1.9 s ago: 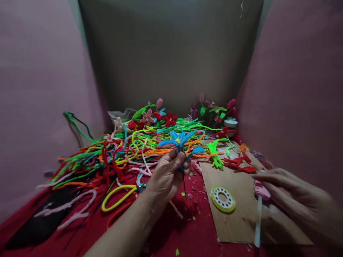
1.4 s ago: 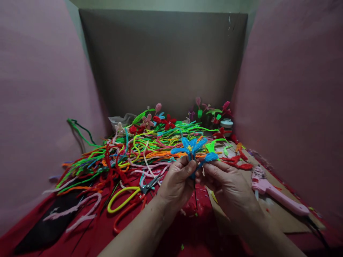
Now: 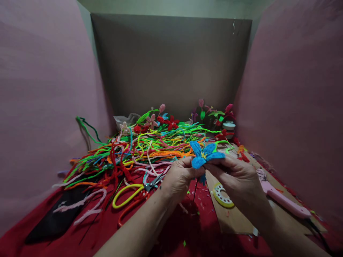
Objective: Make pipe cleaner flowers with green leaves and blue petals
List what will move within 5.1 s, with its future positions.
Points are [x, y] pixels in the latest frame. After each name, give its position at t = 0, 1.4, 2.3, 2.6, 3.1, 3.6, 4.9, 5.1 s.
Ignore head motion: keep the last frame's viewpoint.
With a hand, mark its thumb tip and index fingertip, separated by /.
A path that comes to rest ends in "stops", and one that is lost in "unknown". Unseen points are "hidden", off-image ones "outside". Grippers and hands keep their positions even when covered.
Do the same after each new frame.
blue pipe cleaner flower: [204, 156] [211, 167] [221, 164] [216, 166] [214, 166] [193, 144] [186, 142] [187, 142]
yellowish tape roll with white core: [223, 196] [223, 196] [223, 196] [223, 196] [224, 195] [224, 194] [208, 169] [211, 171]
left hand: [206, 171]/[204, 165] [213, 170]/[213, 172] [215, 174]/[221, 169] [211, 170]/[213, 184] [210, 169]/[206, 183] [195, 154]/[195, 159] [189, 149]/[192, 156] [190, 149]/[193, 156]
right hand: [206, 165]/[201, 162] [213, 173]/[216, 189] [216, 170]/[216, 178] [213, 172]/[217, 187] [218, 179]/[216, 192] [225, 193]/[214, 177] [210, 166]/[196, 157] [211, 170]/[198, 163]

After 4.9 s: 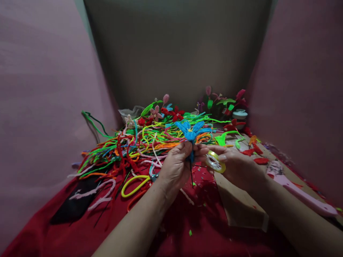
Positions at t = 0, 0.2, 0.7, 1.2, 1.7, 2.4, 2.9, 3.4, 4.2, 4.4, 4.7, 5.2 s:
blue pipe cleaner flower: [190, 133] [192, 133] [195, 135] [192, 136] [203, 142] [207, 145] [207, 145] [211, 147] [218, 146] stops
yellowish tape roll with white core: [215, 162] [218, 163] [220, 168] hidden hidden hidden hidden hidden hidden hidden hidden hidden
left hand: [193, 141]/[197, 148] [195, 141]/[198, 148] [199, 144]/[201, 152] [192, 141]/[194, 150] [205, 150]/[204, 157] [211, 154]/[207, 159] [210, 153]/[206, 159] [210, 154]/[208, 161] [222, 167]/[217, 157] [214, 160]/[213, 159] [212, 165]/[213, 156] [208, 161]/[212, 160]
right hand: [217, 159]/[202, 149] [218, 163]/[204, 156] [210, 157]/[209, 163] [214, 156]/[212, 161] [209, 154]/[207, 157] [213, 156]/[209, 155] [211, 159]/[208, 160] [209, 156]/[206, 154] [214, 155]/[212, 153] [213, 155]/[213, 155] [215, 156]/[211, 152] [213, 157]/[208, 150]

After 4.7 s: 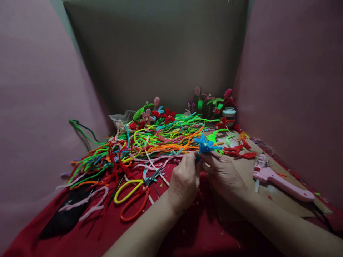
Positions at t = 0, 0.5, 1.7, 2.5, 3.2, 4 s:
left hand: [200, 164]/[202, 156] [197, 161]/[200, 159] [200, 156]/[199, 159] unknown

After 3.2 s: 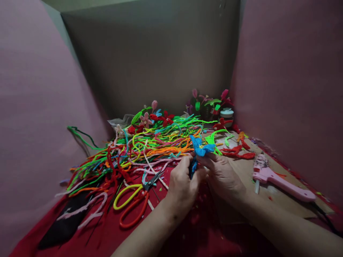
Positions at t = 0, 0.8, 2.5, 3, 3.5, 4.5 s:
blue pipe cleaner flower: [200, 148] [199, 148] [199, 148] [206, 144] [203, 149] [203, 156]
left hand: [201, 166]/[201, 162] [197, 161]/[197, 168] [196, 166]/[194, 147] [208, 154]/[209, 156] [207, 168]/[217, 158] [192, 142]/[189, 148]
right hand: [198, 157]/[194, 152] [201, 159]/[195, 157] [201, 157]/[200, 167] [202, 154]/[203, 169] [204, 158]/[202, 171] [202, 164]/[202, 174]

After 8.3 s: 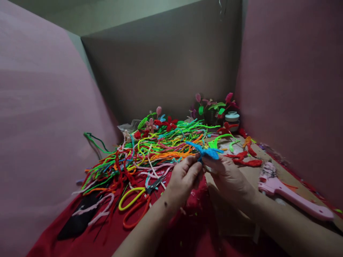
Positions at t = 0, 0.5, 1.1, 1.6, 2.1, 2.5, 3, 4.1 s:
blue pipe cleaner flower: [205, 152] [200, 152] [203, 154] [198, 156] [195, 155] [194, 154] [195, 164] [194, 181]
left hand: [203, 166]/[204, 168] [199, 161]/[198, 173] [200, 164]/[200, 179] [181, 158]/[186, 169] [186, 162]/[190, 170] [192, 179]/[201, 175] [184, 149]/[182, 150] [203, 169]/[200, 167]
right hand: [202, 158]/[196, 158] [200, 159]/[195, 163] [202, 160]/[199, 170] [202, 165]/[197, 159] [197, 162]/[192, 161] [196, 164]/[191, 165] [198, 169]/[191, 170] [198, 185]/[194, 192]

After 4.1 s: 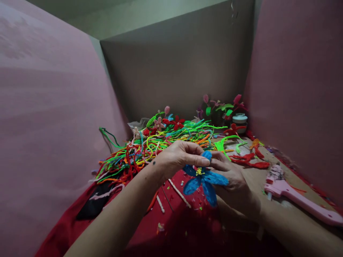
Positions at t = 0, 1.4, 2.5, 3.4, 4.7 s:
blue pipe cleaner flower: [201, 174] [214, 152] [208, 151] [207, 150] [199, 148]
left hand: [210, 163]/[207, 162] [200, 164]/[205, 165] [210, 165]/[208, 167] [204, 166]/[204, 164] [197, 159]/[195, 165]
right hand: [204, 178]/[200, 184] [208, 155]/[209, 162] [207, 155]/[204, 153] [205, 155]/[203, 157] [196, 165]/[191, 159]

